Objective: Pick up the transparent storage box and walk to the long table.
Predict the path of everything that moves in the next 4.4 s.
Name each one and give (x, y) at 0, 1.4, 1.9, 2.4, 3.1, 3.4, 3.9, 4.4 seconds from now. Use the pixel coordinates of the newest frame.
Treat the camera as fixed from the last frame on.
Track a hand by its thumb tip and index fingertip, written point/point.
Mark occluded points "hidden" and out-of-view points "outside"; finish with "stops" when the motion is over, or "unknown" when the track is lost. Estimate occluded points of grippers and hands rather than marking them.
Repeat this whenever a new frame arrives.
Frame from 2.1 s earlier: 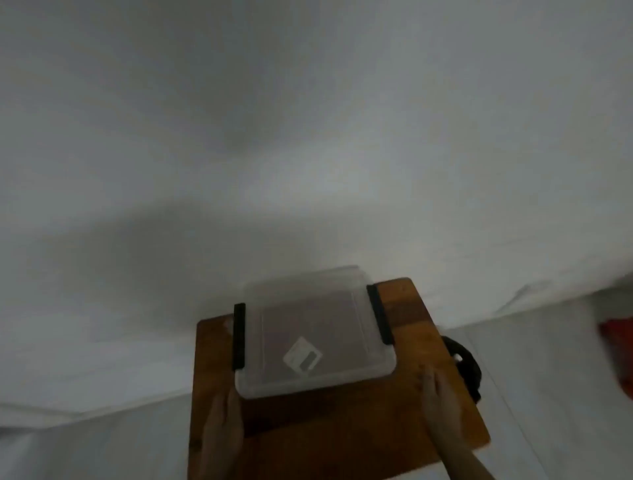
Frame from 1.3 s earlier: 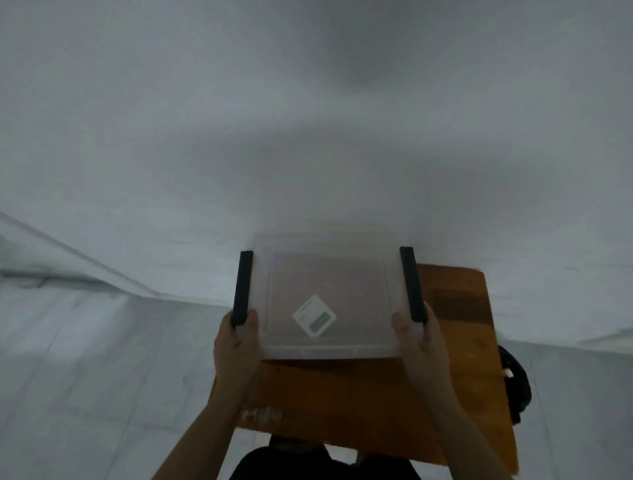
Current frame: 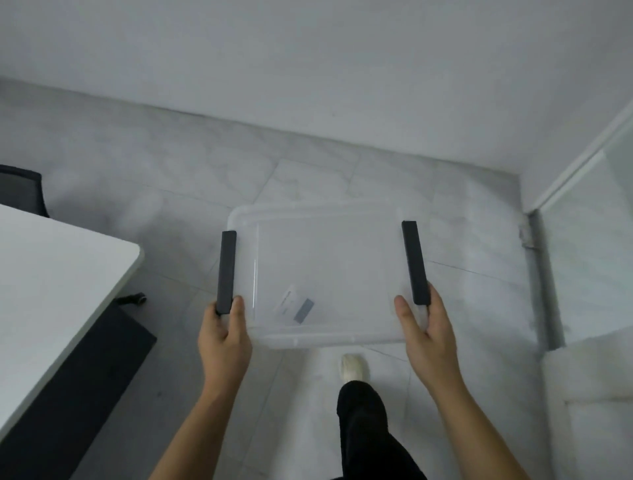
transparent storage box with black latches: (324, 279) (83, 37) outside outside outside outside outside outside
transparent plastic lid: (324, 271) (79, 29) outside outside outside outside outside outside
small white device with display: (296, 307) (80, 55) outside outside outside outside outside outside
left hand: (237, 299)/(239, 315) (45, 37)/(37, 44) outside outside outside outside outside outside
right hand: (400, 298)/(413, 275) (116, 22)/(122, 21) (6, 8)/(9, 7) outside outside outside outside outside

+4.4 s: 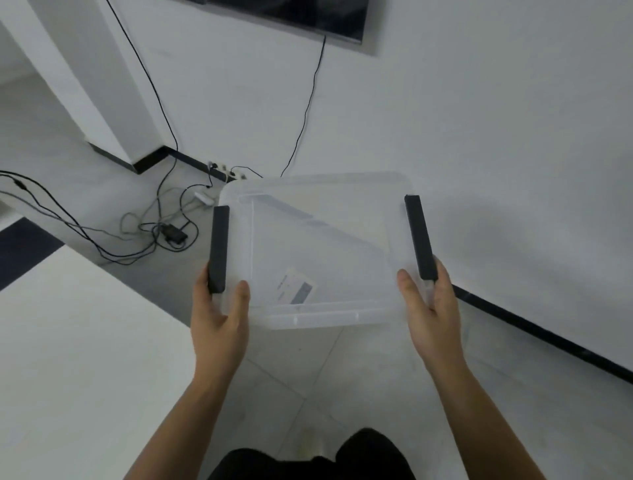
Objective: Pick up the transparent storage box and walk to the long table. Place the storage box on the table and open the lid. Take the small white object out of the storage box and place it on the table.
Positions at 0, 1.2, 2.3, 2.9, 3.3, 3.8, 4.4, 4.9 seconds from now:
transparent storage box with black latches: (319, 251) outside outside outside outside stops
transparent plastic lid: (319, 245) outside outside outside outside outside (24, 265) (17, 262)
small white device with display: (295, 288) (1, 230) outside outside stops
left hand: (240, 282)/(214, 258) outside outside outside outside outside (48, 290)/(43, 308) outside
right hand: (403, 273)/(418, 251) outside outside outside outside outside (13, 238)/(9, 233) outside

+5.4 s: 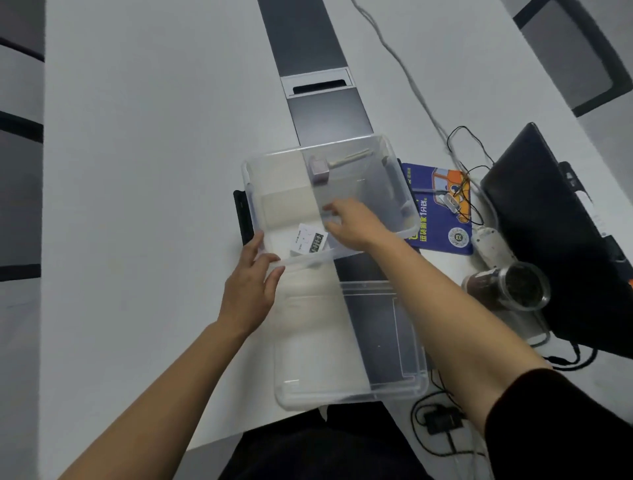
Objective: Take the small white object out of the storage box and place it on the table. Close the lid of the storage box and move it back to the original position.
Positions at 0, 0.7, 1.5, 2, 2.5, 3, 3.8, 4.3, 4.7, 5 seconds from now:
transparent storage box with black latches: (328, 202) (336, 213) stops
small white device with display: (310, 240) (309, 253) (290, 266) (272, 283) (272, 282) (250, 301) (198, 324) (194, 318) (195, 325) (195, 325)
left hand: (280, 268)/(276, 264) (277, 274)/(276, 268) (268, 268)/(270, 252) (255, 301)/(261, 300) (254, 295)/(267, 290) (232, 287)/(232, 290) (181, 329)/(176, 325) (196, 322)/(191, 304) (296, 340)/(277, 323) (297, 338)/(265, 330)
right hand: (327, 222)/(325, 207) (310, 251)/(318, 236) (323, 264)/(319, 233) (290, 281)/(285, 267) (284, 282)/(283, 266) (258, 310)/(255, 290) (206, 327)/(206, 315) (267, 310)/(270, 292) (370, 325)/(411, 303) (392, 330)/(425, 322)

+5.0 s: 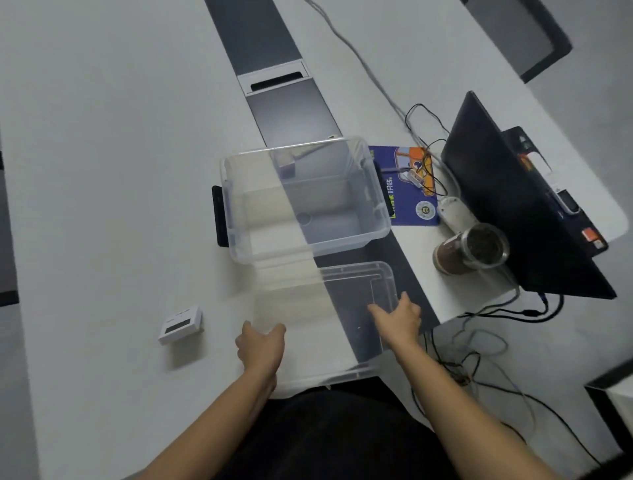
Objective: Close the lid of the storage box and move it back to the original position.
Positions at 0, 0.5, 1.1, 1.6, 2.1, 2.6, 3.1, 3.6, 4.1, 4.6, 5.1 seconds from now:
transparent storage box with black latches: (304, 201) (304, 201) (304, 201) (310, 230) (310, 229) (310, 228) (310, 224) (309, 234) (94, 342) outside outside
transparent plastic lid: (326, 327) (311, 235) (302, 198) (310, 228) (310, 226) (310, 225) (309, 221) (308, 231) (88, 339) outside outside
left hand: (280, 324)/(251, 321) (237, 256)/(224, 232) (235, 217)/(219, 193) (243, 246)/(208, 241) (275, 246)/(230, 241) (273, 249)/(233, 238) (271, 243)/(227, 233) (245, 262)/(207, 249) outside unknown
right hand: (371, 305)/(402, 293) (387, 226)/(402, 204) (374, 191)/(379, 170) (380, 219)/(407, 213) (358, 229)/(395, 217) (361, 229)/(392, 217) (361, 224)/(393, 209) (368, 229)/(399, 201) (188, 309)/(216, 226) outside outside

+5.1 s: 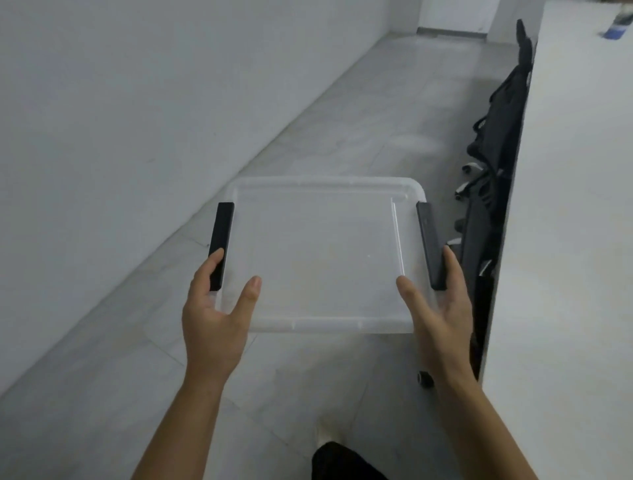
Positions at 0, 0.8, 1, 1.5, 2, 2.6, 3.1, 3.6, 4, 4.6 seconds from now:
transparent storage box with black latches: (324, 256) (332, 51) (371, 39) outside outside outside outside outside outside outside
transparent plastic lid: (324, 252) (331, 44) (371, 33) outside outside outside outside outside outside outside
left hand: (256, 279)/(224, 248) (295, 55)/(285, 43) (338, 40)/(332, 30) outside outside outside outside outside outside outside
right hand: (400, 281)/(444, 247) (362, 60)/(395, 48) (394, 46)/(425, 40) outside outside outside outside outside outside outside

